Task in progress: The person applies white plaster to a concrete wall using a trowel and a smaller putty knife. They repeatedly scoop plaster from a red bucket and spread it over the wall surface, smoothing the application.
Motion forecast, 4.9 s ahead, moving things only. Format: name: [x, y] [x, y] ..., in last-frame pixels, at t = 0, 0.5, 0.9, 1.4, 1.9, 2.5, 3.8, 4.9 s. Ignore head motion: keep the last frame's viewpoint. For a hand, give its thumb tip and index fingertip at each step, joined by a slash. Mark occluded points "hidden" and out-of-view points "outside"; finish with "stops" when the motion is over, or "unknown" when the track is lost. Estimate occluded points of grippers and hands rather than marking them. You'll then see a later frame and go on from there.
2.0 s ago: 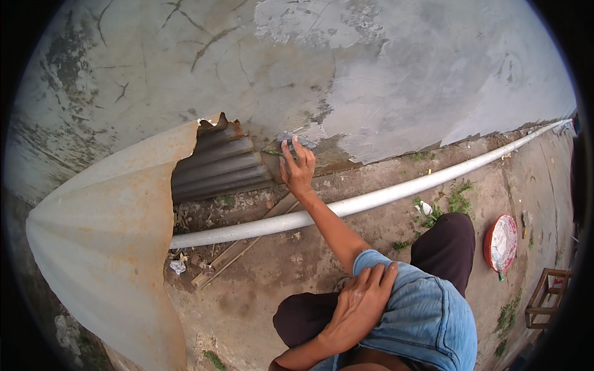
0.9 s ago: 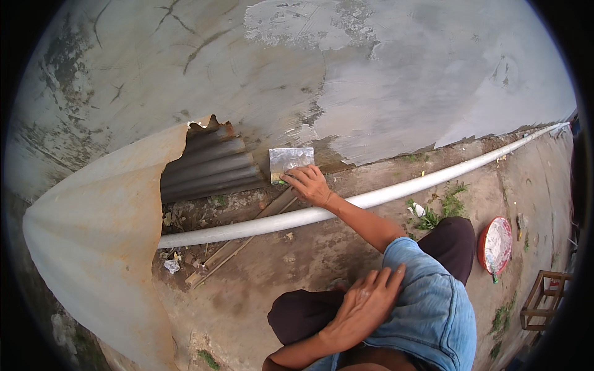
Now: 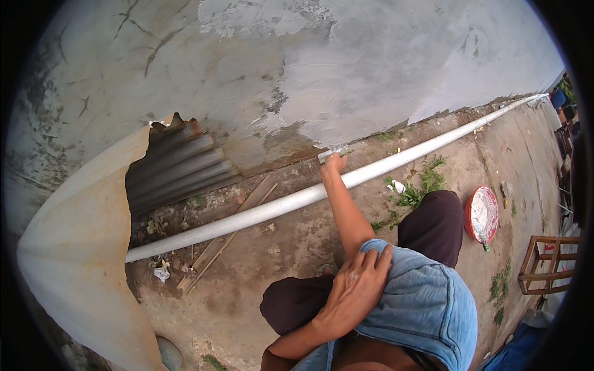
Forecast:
wide rectangular metal plastering blade: [334, 154] [309, 137] [324, 146] [377, 137] [308, 130] [357, 146] [359, 141] [330, 107]
left hand: [382, 270]/[385, 247] [366, 275]/[378, 245] [384, 273]/[381, 248] [387, 271]/[385, 246] [360, 278]/[373, 247] [380, 274]/[380, 251] [384, 275]/[380, 250] [362, 277]/[375, 247]
right hand: [330, 154]/[343, 155] [297, 139]/[319, 126] [324, 158]/[341, 151] [373, 139]/[385, 139] [297, 144]/[309, 126] [358, 151]/[369, 154] [361, 143]/[374, 145] [320, 120]/[335, 104]

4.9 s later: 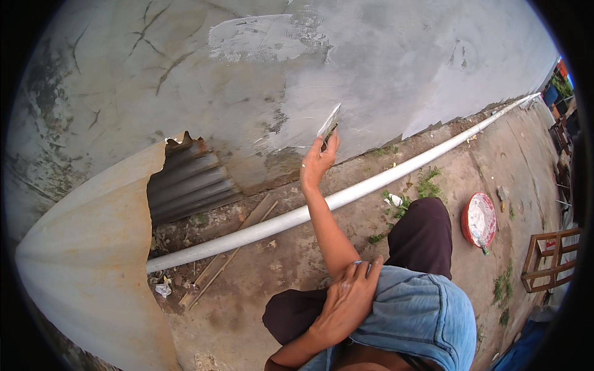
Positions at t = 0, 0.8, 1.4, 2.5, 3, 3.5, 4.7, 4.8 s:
wide rectangular metal plastering blade: [329, 125] [296, 101] [326, 70] [213, 109] [292, 101] [234, 138] [254, 111] [244, 127]
left hand: [364, 285]/[375, 256] [350, 282]/[365, 247] [355, 275]/[367, 242] [365, 268]/[369, 245] [360, 277]/[369, 246] [357, 275]/[366, 242] [357, 276]/[359, 246] [355, 276]/[356, 246]
right hand: [319, 138]/[333, 122] [283, 116]/[300, 87] [309, 86]/[332, 57] [227, 137]/[214, 103] [279, 121]/[293, 87] [231, 157]/[213, 147] [245, 135]/[224, 117] [243, 144]/[222, 131]

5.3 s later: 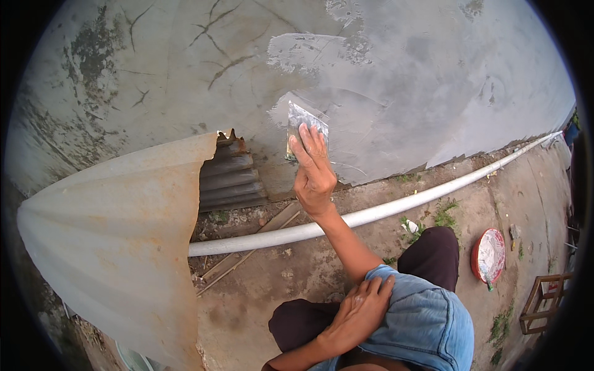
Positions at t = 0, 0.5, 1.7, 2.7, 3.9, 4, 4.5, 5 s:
wide rectangular metal plastering blade: [305, 133] [284, 167] [298, 182] [306, 197] [371, 194] [373, 197] [368, 201] [372, 206]
green-handled putty knife: [488, 279] [488, 279] [488, 279] [488, 279] [488, 279] [488, 269] [494, 272] [489, 262]
left hand: [382, 299]/[387, 275] [378, 299]/[384, 273] [390, 303]/[392, 277] [382, 262]/[376, 248] [376, 202]/[364, 202] [377, 204]/[365, 203] [368, 201]/[360, 198] [372, 203]/[365, 203]
right hand: [302, 160]/[286, 140] [285, 185]/[265, 172] [305, 193]/[294, 188] [312, 212]/[295, 206] [470, 240]/[476, 238] [481, 267]/[488, 267] [489, 280]/[490, 282] [484, 268]/[487, 270]

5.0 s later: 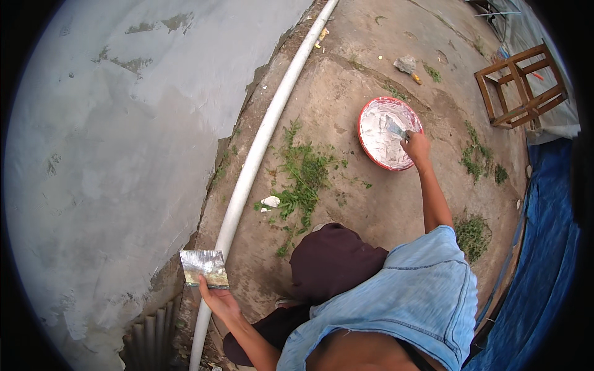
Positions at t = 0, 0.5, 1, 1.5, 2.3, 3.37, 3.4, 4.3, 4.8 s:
wide rectangular metal plastering blade: [204, 269] [214, 266] [235, 229] [274, 177] [254, 194] [175, 176] [172, 183] hidden hidden
green-handled putty knife: [401, 134] [388, 132] [410, 130] [309, 156] [296, 189] hidden hidden hidden [425, 233]
left hand: [197, 277]/[199, 268] [206, 276]/[207, 274] [227, 233]/[226, 225] [253, 183]/[257, 167] [231, 200]/[231, 183] [170, 202]/[174, 183] [168, 209]/[173, 191] unknown
right hand: [401, 140]/[407, 138] [389, 138]/[396, 137] [412, 145]/[413, 139] [336, 163]/[330, 144] [346, 170]/[326, 168] [214, 215]/[201, 197] [208, 223]/[194, 205] unknown

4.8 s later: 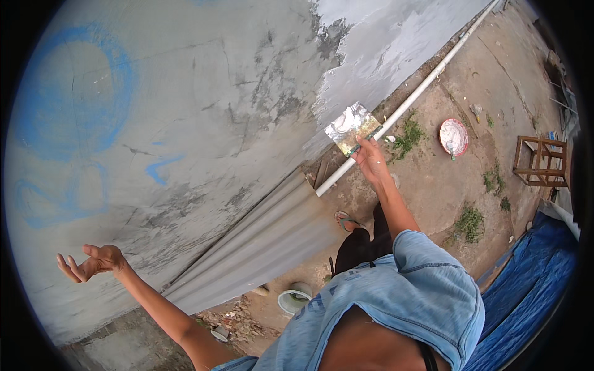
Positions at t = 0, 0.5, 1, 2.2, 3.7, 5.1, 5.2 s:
wide rectangular metal plastering blade: [353, 129] [321, 118] [291, 144] [322, 125] [336, 103] [340, 120] [339, 108]
left hand: [83, 238]/[72, 251] [84, 238]/[72, 249] [81, 232]/[71, 239] [85, 232]/[62, 242] [96, 232]/[79, 232] [91, 226]/[70, 234] [90, 226]/[70, 234]
right hand: [362, 134]/[361, 129] [313, 127]/[315, 126] [293, 160]/[297, 145] [319, 134]/[319, 130] [322, 115]/[330, 109] [335, 130]/[335, 123] [337, 119]/[339, 114]

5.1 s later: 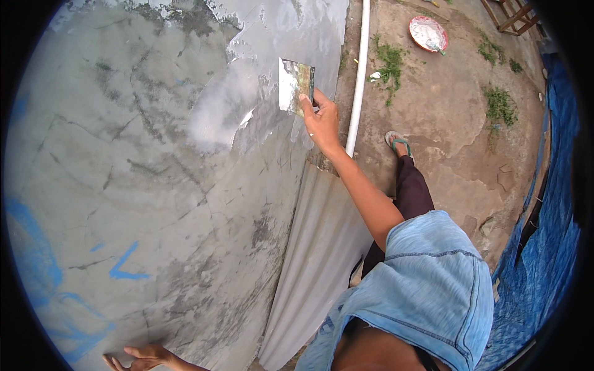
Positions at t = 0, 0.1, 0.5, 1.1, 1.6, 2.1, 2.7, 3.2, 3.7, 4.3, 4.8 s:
wide rectangular metal plastering blade: [296, 87] [286, 78] [250, 132] [278, 88] [291, 96] [259, 108] [297, 107] [243, 180] [245, 235] [300, 90] [237, 194]
left hand: [124, 346]/[112, 359] [123, 346]/[111, 359] [125, 346]/[113, 358] [125, 347]/[113, 359] [126, 346]/[113, 359] [125, 348]/[113, 360] [124, 348]/[112, 360] [121, 338]/[111, 350] [121, 336]/[113, 347] [121, 339]/[116, 353] [120, 339]/[118, 356]
right hand: [298, 102]/[294, 95] [293, 89]/[291, 83] [271, 139]/[268, 127] [275, 97]/[274, 95] [297, 111]/[296, 105] [262, 122]/[263, 111] [299, 118]/[299, 115] [246, 200]/[243, 179] [266, 235]/[257, 221] [303, 100]/[300, 92] [259, 208]/[242, 193]

